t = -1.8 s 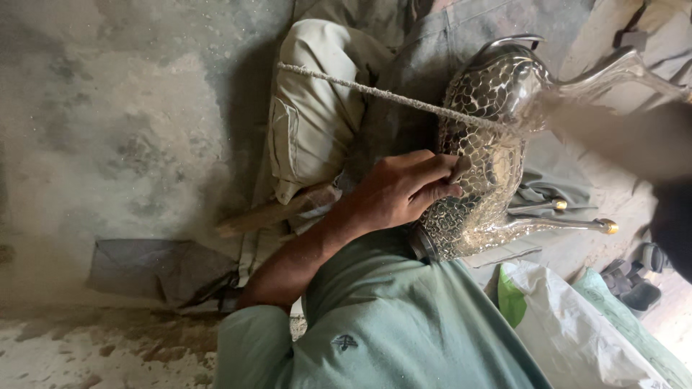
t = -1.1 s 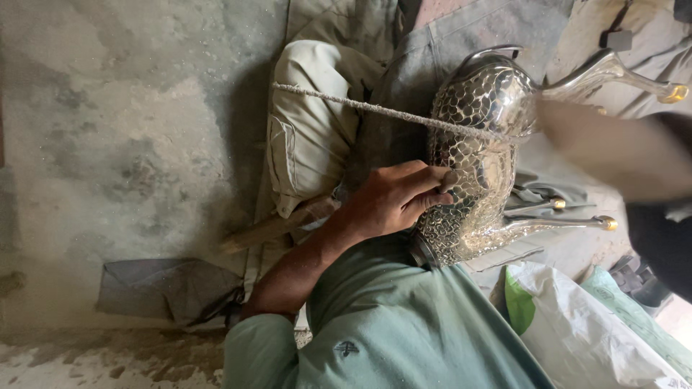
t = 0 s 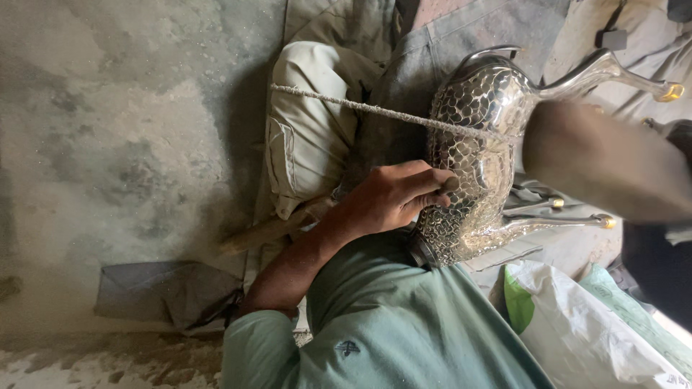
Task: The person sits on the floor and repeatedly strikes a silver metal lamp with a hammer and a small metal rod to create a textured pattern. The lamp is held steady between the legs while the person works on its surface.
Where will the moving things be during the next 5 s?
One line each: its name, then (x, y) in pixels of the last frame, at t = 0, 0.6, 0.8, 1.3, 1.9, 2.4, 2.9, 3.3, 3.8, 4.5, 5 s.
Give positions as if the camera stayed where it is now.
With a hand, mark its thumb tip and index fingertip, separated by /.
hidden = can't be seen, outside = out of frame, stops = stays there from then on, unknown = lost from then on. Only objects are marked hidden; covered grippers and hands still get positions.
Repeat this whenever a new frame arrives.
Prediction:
flat wooden mallet stick: (611, 162) (556, 185) (580, 131) (563, 144) (653, 130) (561, 174) (570, 169) (564, 175) (598, 173) (613, 153) (623, 139)
small punch rod: (448, 186) (444, 191) (436, 168) (432, 168) (448, 173) (443, 179) (446, 178) (450, 179) (454, 180) (459, 164) (383, 155)
left hand: (445, 205)/(457, 178) (449, 205)/(463, 181) (448, 194)/(443, 173) (448, 190)/(444, 167) (451, 196)/(454, 169) (446, 196)/(454, 167) (447, 196)/(458, 169) (446, 198)/(459, 173) (448, 199)/(463, 166) (456, 190)/(464, 158) (406, 163)/(395, 157)
right hand: (642, 211)/(624, 178) (642, 207)/(620, 174) (644, 169)/(620, 136) (643, 175)/(619, 142) (649, 193)/(623, 159) (653, 200)/(625, 163) (653, 214)/(628, 158) (637, 215)/(629, 167) (616, 217)/(623, 177) (592, 206)/(619, 176) (568, 196)/(606, 180)

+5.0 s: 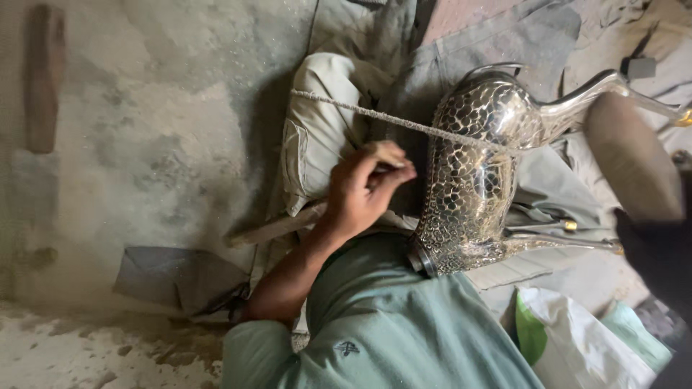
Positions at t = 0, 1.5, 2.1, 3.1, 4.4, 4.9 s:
flat wooden mallet stick: (638, 162) (592, 188) (595, 210) (626, 148) (568, 149) (570, 163)
small punch rod: (389, 161) (275, 159) (307, 161) (441, 166) (447, 176) (448, 178)
left hand: (410, 170)/(400, 163) (301, 165)/(281, 149) (335, 177)/(317, 159) (455, 192)/(446, 172) (453, 198)/(449, 174) (454, 199)/(451, 176)
right hand: (578, 217)/(619, 204) (546, 198)/(556, 199) (557, 208)/(568, 215) (583, 205)/(614, 187) (630, 174)/(613, 141) (653, 196)/(631, 141)

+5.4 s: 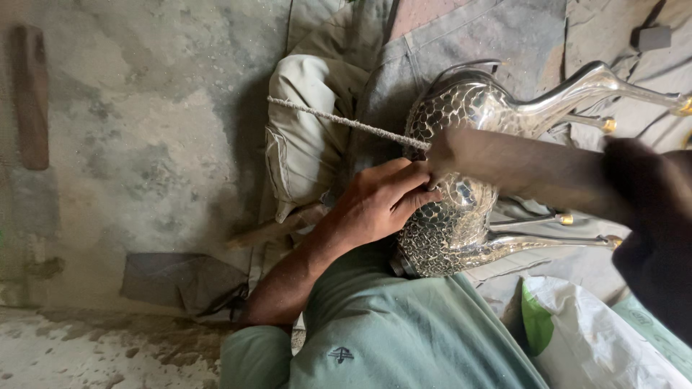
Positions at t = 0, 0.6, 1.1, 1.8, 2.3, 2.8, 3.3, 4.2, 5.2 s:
flat wooden mallet stick: (551, 173) (554, 180) (588, 186) (565, 152) (549, 127) (455, 142) (448, 133) (447, 142) (542, 127)
small punch rod: (434, 179) (434, 184) (452, 177) (483, 173) (415, 164) (415, 179) (405, 178) (402, 181) (430, 172)
left hand: (437, 199)/(431, 177) (440, 199)/(447, 166) (443, 200)/(455, 164) (456, 185)/(482, 166) (434, 193)/(420, 174) (433, 196)/(420, 187) (425, 196)/(413, 188) (418, 196)/(412, 184) (433, 194)/(428, 170)
right hand: (654, 218)/(621, 143) (653, 228)/(633, 165) (634, 224)/(623, 181) outside/(691, 198) (618, 154)/(603, 125) (511, 127)/(520, 114) (511, 121)/(511, 113) (515, 150)/(514, 127) (586, 140)/(584, 130)

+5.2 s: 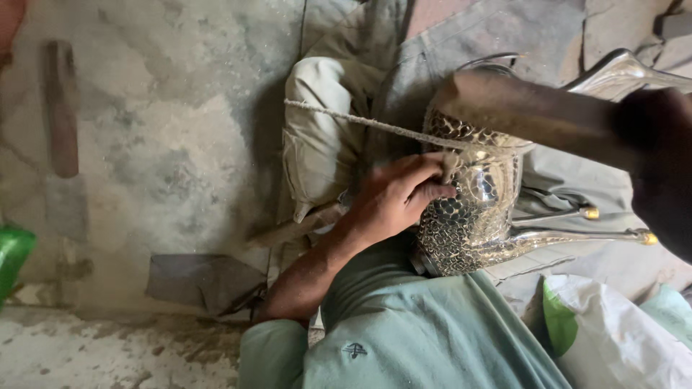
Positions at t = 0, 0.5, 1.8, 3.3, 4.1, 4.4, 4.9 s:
flat wooden mallet stick: (562, 121) (567, 154) (589, 201) (609, 211) (606, 141) (616, 156) (597, 153)
small punch rod: (448, 170) (446, 176) (317, 112) (343, 174) (425, 189) (457, 185) (463, 189)
gray rope loop: (398, 131) (398, 131) (420, 117) (393, 153) stops
left hand: (451, 192)/(446, 168) (452, 194)/(456, 155) (311, 111)/(316, 86) (368, 191)/(356, 171) (437, 202)/(429, 190) (451, 202)/(466, 176) (456, 199)/(470, 178)
right hand: (609, 133)/(606, 122) (615, 176)/(622, 167) (542, 229)/(573, 217) (554, 240)/(576, 234) (589, 215)/(656, 154) (594, 204)/(645, 158) (682, 201)/(665, 141)

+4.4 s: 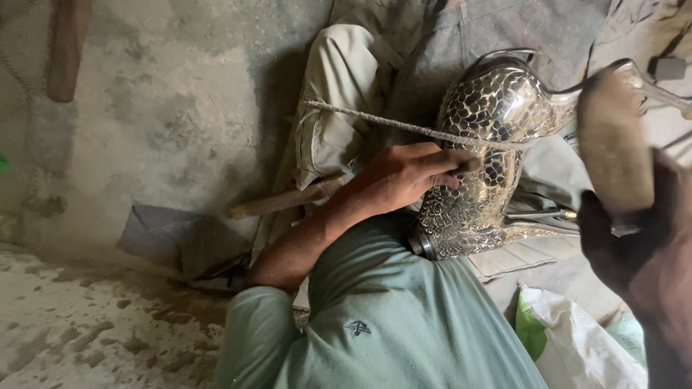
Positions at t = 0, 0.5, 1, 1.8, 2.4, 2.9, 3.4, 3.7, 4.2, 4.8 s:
flat wooden mallet stick: (616, 157) (599, 153) (658, 195) (592, 189) (588, 199) (590, 207) (615, 187) (599, 191) (566, 126) (474, 91)
small punch rod: (465, 168) (471, 170) (476, 172) (479, 176) (480, 178) (489, 180) (490, 168) (492, 190) (419, 148) (415, 161)
left hand: (455, 186)/(476, 157) (460, 184)/(483, 155) (457, 184)/(480, 159) (445, 175)/(483, 170) (450, 174)/(485, 172) (454, 177)/(489, 170) (456, 173)/(495, 164) (461, 174)/(495, 180) (443, 169)/(430, 154) (433, 172)/(424, 168)
right hand: (590, 202)/(643, 159) (671, 204)/(664, 143) (658, 214)/(655, 179) (649, 219)/(668, 185) (663, 247)/(676, 210) (654, 233)/(662, 198) (663, 222)/(668, 201) (671, 232)/(672, 199) (629, 142)/(624, 117) (453, 83)/(459, 63)

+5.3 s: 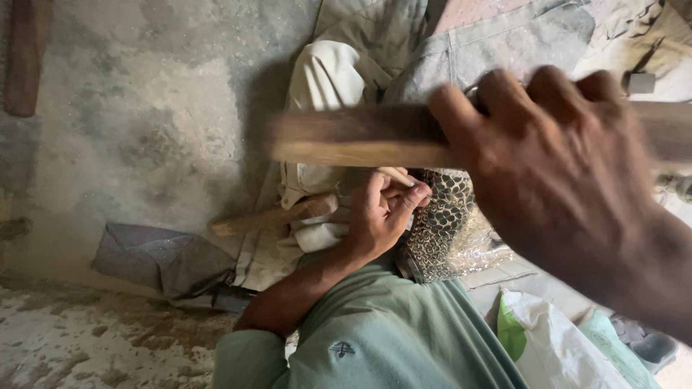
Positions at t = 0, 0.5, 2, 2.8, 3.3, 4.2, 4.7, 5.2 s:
flat wooden mallet stick: (460, 136) (458, 149) (560, 187) (564, 210) (539, 159) (471, 174) (480, 185) (574, 212)
small punch rod: (398, 176) (405, 185) (420, 165) (459, 187) (402, 171) hidden hidden (377, 173)
left hand: (421, 191)/(413, 186) (420, 194)/(414, 190) (427, 184)/(428, 164) (441, 192)/(461, 189) (427, 191)/(411, 179) (418, 199)/(416, 187) (407, 201)/(403, 189) (401, 194)/(394, 179)
right hand: (473, 152)/(466, 108) (479, 139)/(475, 102) (618, 217)/(625, 166) (615, 254)/(625, 221) (598, 201)/(592, 161) (468, 192)/(482, 153) (487, 189)/(475, 126) (538, 250)/(564, 251)

